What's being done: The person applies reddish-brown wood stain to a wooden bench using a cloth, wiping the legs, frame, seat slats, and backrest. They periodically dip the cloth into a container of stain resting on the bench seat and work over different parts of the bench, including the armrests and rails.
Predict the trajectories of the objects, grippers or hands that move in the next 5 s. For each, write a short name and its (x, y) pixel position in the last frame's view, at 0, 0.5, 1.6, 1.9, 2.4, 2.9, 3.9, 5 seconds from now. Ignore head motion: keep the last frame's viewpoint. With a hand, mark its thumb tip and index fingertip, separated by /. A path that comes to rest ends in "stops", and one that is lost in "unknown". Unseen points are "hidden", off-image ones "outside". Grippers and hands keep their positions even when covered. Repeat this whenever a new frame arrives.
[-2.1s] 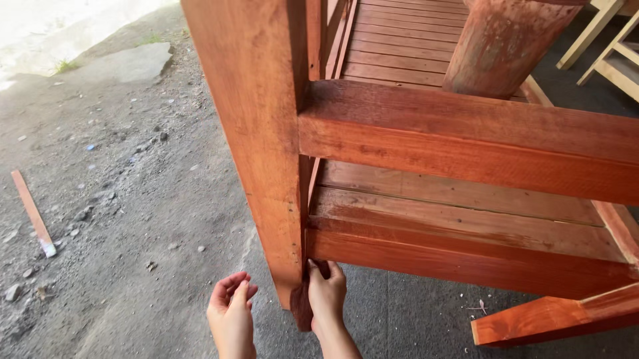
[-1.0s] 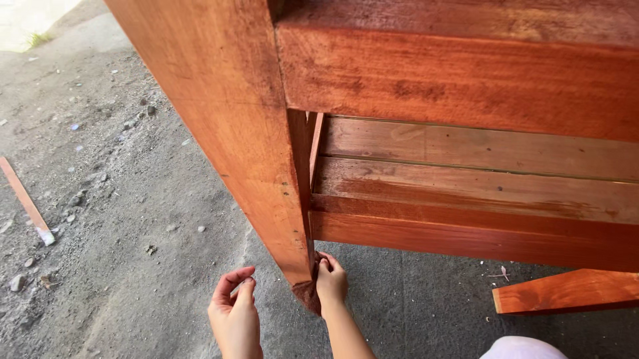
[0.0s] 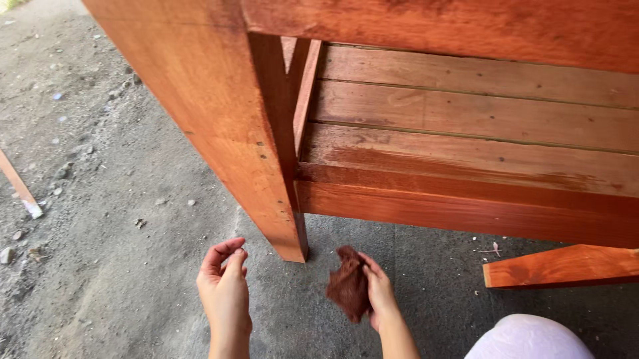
reddish-brown staining cloth: (348, 285) (304, 280) (331, 311) (304, 287) (340, 299) (302, 284) (202, 255) hidden
left hand: (240, 251)/(242, 242) (240, 261)/(240, 253) (250, 256)/(252, 247) (247, 261)/(250, 253) (237, 259)/(239, 252) (268, 269)/(263, 251) (254, 241)/(220, 190) unknown
right hand: (362, 262)/(353, 249) (315, 255)/(313, 238) (337, 283)/(317, 270) (315, 257)/(304, 242) (354, 273)/(334, 274) (313, 258)/(300, 252) (283, 245)/(215, 182) outside

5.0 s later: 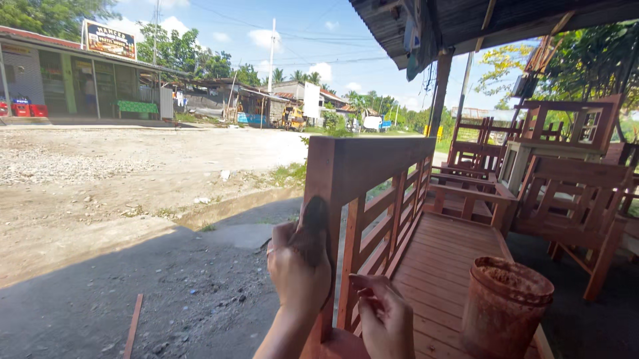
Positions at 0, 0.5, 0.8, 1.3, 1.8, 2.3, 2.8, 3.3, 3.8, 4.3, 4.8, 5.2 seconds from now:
reddish-brown staining cloth: (313, 227) (323, 149) (296, 322) (327, 114) outside (372, 274) (411, 268) (388, 204) (334, 291) (355, 226) (364, 165) (350, 337)
left hand: (320, 233)/(311, 230) (322, 163)/(329, 137) (303, 310)/(301, 287) (328, 113)/(325, 105) outside/(292, 345) (353, 223)/(333, 204) (370, 249)/(375, 239) (356, 262)/(357, 252) (293, 234)/(299, 218) (286, 245)/(291, 220) (280, 263)/(276, 232) (298, 259)/(300, 234)
right hand: (365, 297)/(353, 278) (384, 295)/(374, 282) (370, 316)/(360, 306) (404, 296)/(393, 285) (380, 352)/(372, 342) (349, 290)/(375, 251) (389, 280)/(433, 246) (382, 187)/(418, 169) (324, 278)/(340, 256) (351, 204)/(357, 193) (362, 160)/(376, 150) (350, 323)/(366, 310)

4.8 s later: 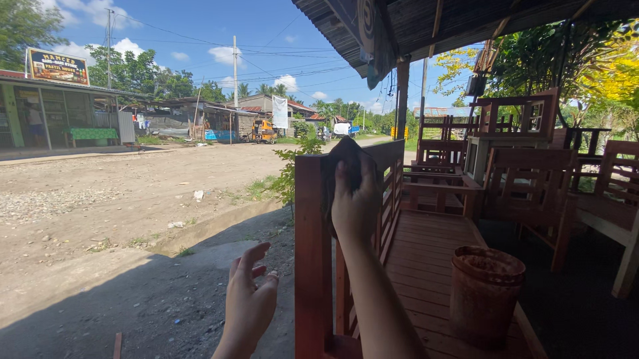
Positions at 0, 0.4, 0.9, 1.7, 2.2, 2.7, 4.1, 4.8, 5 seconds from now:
reddish-brown staining cloth: (344, 172) (349, 337) outside outside outside (311, 316) (272, 113) (318, 309) outside
left hand: (274, 274)/(267, 245) (291, 268)/(291, 244) (295, 309)/(294, 286) (293, 311)/(298, 294) (287, 332)/(290, 318) (283, 344)/(286, 331) (306, 279)/(307, 262) (270, 292)/(273, 275) (269, 330)/(274, 314)
right hand: (342, 167)/(354, 156) (347, 323)/(360, 309) outside/(377, 356) (383, 342)/(393, 322) outside (309, 338)/(307, 324) (253, 113)/(222, 81) (320, 327)/(309, 298) outside

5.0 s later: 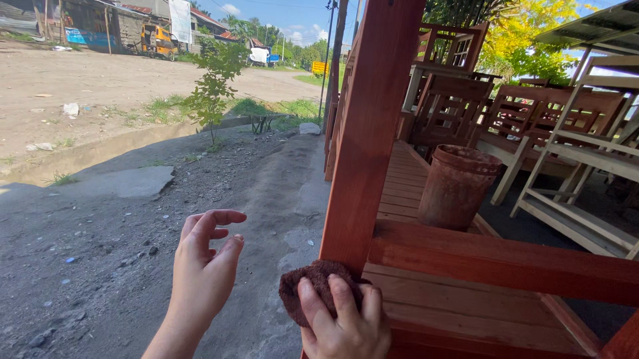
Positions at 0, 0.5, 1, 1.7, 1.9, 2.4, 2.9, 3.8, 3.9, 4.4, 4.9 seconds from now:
reddish-brown staining cloth: (315, 289) outside outside outside outside outside (326, 309) outside outside outside outside
left hand: (236, 239)/(240, 220) (254, 314)/(258, 292) (260, 302)/(259, 284) (282, 315)/(274, 289) (277, 315)/(271, 290) (285, 316)/(283, 296) (254, 298)/(262, 290) (219, 311)/(230, 304) (218, 316)/(226, 309) outside/(233, 358) (248, 357)/(249, 354)
right hand: (309, 319)/(303, 289) outside outside outside outside/(374, 332) outside/(338, 358) (339, 267)/(337, 250) outside/(358, 356) outside/(368, 346) outside outside

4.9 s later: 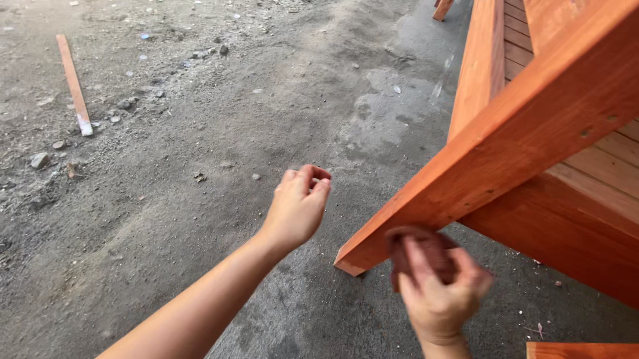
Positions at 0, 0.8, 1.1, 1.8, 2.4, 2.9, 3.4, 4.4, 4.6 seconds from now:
reddish-brown staining cloth: (419, 254) (410, 290) (367, 291) (328, 297) (321, 312) (330, 303) (340, 303) (351, 293) (361, 282)
left hand: (324, 180)/(324, 178) (332, 219)/(332, 208) (340, 233)/(338, 218) (333, 297)/(337, 273) (323, 265)/(323, 268) (309, 272)/(313, 272) (321, 270)/(322, 274) (333, 268)/(333, 261) (343, 251)/(344, 245)
right hand: (406, 273)/(411, 251) (387, 306)/(388, 296) (376, 315)/(359, 277) (364, 302)/(373, 280) (363, 304)/(336, 289) (361, 300)/(343, 291) (363, 295)/(345, 288) (374, 284)/(360, 279) (391, 280)/(373, 274)

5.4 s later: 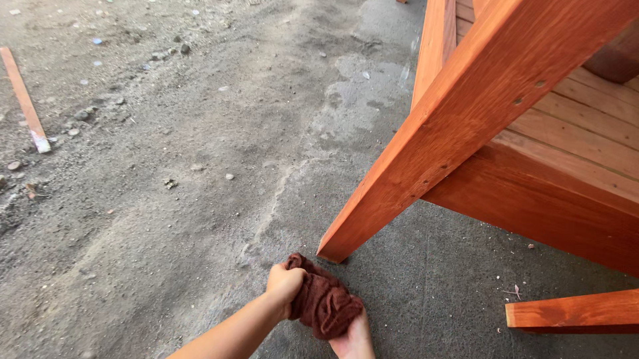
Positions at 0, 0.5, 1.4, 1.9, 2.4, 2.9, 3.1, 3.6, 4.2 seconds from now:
reddish-brown staining cloth: (323, 300) (319, 283) (324, 309) (328, 293) (342, 276) (389, 213) (414, 174) (530, 111) (347, 169)
left hand: (305, 276)/(309, 268) (301, 259)/(303, 256) (300, 286)/(302, 282) (306, 267)/(307, 267) (316, 244)/(321, 248) (350, 179)/(365, 182) (364, 141)/(384, 143) outside (314, 162)/(347, 143)
right hand: (348, 292)/(327, 283) (340, 272)/(321, 264) (355, 301)/(335, 292) (356, 287)/(338, 280) (372, 269)/(353, 262) (436, 193)/(417, 181) (478, 151)/(456, 135) outside/(599, 65) (338, 219)/(374, 135)

